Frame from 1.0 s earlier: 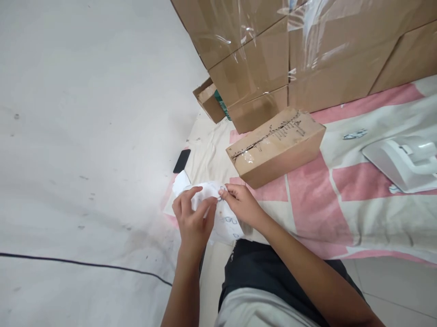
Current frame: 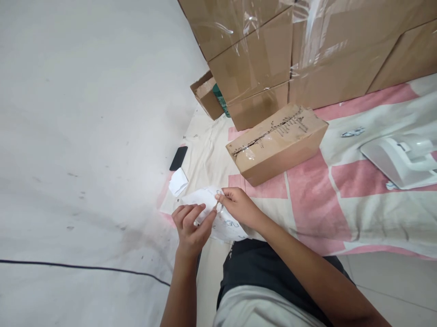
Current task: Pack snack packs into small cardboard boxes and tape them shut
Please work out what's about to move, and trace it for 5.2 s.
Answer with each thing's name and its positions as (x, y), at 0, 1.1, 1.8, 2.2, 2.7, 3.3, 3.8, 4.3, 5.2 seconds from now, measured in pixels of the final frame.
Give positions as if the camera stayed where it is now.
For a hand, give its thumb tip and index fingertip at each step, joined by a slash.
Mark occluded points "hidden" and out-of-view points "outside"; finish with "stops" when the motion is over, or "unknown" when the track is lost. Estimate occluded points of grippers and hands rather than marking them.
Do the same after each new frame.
white paper sheet with doodles: (218, 216) (212, 210) (205, 222) (210, 231) (208, 234) (249, 245) (233, 244) (244, 249) (299, 300)
left hand: (210, 210)/(215, 213) (204, 225)/(208, 230) (195, 217)/(193, 214) (200, 214)/(203, 211) (190, 212)/(191, 210) (134, 225)/(133, 227) (201, 216)/(207, 210) (224, 226)/(222, 228) (242, 278)/(228, 283)
right hand: (214, 194)/(226, 204) (216, 189)/(221, 199) (196, 222)/(197, 208) (205, 215)/(208, 220) (197, 218)/(204, 222) (239, 217)/(242, 225) (220, 220)/(224, 224) (231, 225)/(234, 232) (271, 265)/(287, 269)

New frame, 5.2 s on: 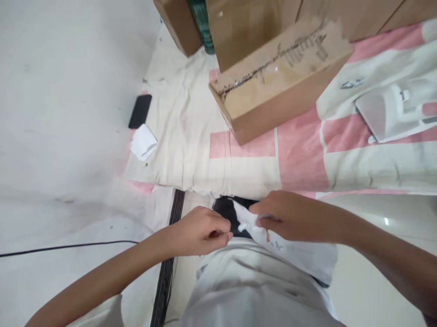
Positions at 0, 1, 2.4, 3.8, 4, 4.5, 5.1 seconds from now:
white paper sheet with doodles: (287, 245) (270, 289) (216, 187) (219, 159) (217, 159) (217, 157) (218, 154)
left hand: (229, 234)/(214, 241) (250, 302)/(233, 304) (185, 168)/(193, 171) (194, 135)/(196, 139) (194, 135)/(194, 139) (189, 127)/(190, 126) (204, 129)/(201, 124)
right hand: (260, 219)/(277, 221) (286, 296)/(304, 320) (212, 180)/(209, 182) (205, 129)/(201, 128) stops

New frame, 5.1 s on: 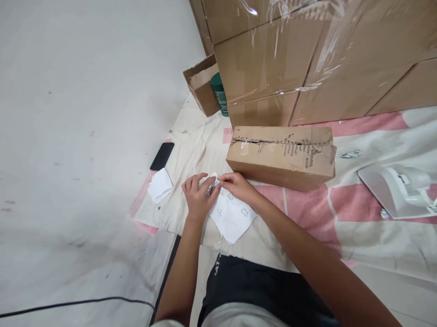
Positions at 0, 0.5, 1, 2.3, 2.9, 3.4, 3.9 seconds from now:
white paper sheet with doodles: (228, 210) (228, 211) (230, 216) stops
left hand: (217, 184)/(215, 179) (212, 183)/(213, 181) (216, 187)/(216, 185) (211, 182)/(205, 174) (213, 185)/(208, 178) (214, 190)/(218, 184) (214, 189)/(218, 184)
right hand: (220, 183)/(215, 185) (220, 183)/(215, 186) (222, 187)/(220, 189) (216, 186)/(215, 184) (219, 185)/(217, 186) (223, 186)/(222, 186) (225, 185)/(224, 186)

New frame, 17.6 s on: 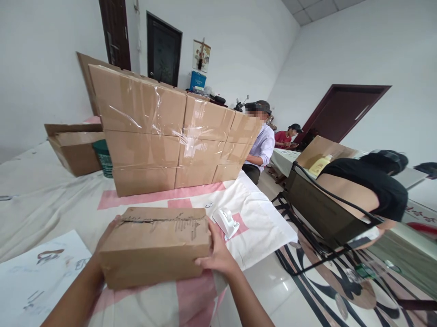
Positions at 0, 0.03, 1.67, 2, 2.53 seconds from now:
long closed cardboard box: (156, 245) (163, 244) (246, 177) stops
green jar with lid: (104, 158) (104, 158) (104, 158) (104, 158) (96, 162)
small open cardboard box: (75, 149) (75, 149) (75, 149) (75, 149) (57, 150)
right hand: (195, 266)/(205, 217) (204, 260)/(211, 217) unknown

